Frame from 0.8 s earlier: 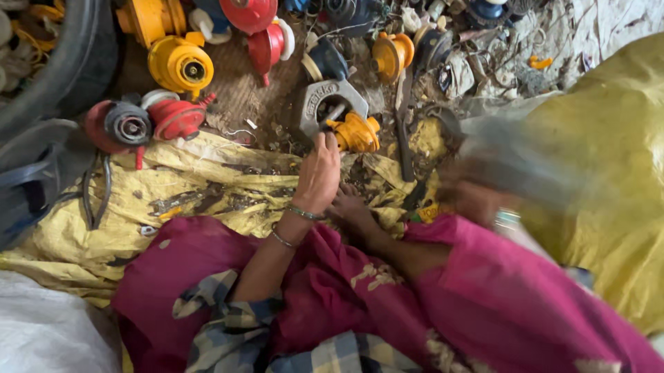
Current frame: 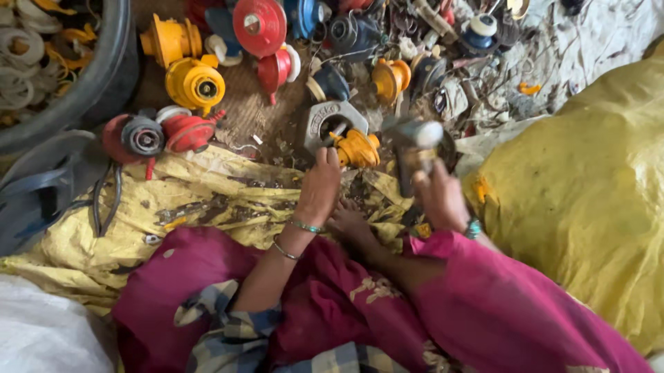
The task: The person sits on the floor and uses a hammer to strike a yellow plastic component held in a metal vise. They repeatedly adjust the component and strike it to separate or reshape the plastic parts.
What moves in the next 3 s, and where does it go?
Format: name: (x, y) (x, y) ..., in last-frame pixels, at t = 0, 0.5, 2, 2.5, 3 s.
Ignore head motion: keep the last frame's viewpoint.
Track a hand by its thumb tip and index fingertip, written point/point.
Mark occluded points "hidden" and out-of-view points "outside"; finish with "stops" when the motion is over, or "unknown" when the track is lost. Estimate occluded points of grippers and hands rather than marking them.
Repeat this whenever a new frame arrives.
yellow plastic gas regulator: (357, 148) (354, 148) (399, 189) (369, 173) (375, 175)
metal-headed hammer: (423, 147) (411, 159) (429, 169) (416, 160) (416, 160)
left hand: (335, 165)/(332, 157) (340, 170)/(337, 157) (400, 214)/(390, 160) (370, 198)/(363, 142) (376, 189)/(361, 154)
right hand: (396, 191)/(393, 174) (399, 187)/(406, 176) (424, 198)/(432, 187) (374, 184)/(379, 140) (384, 192)/(383, 154)

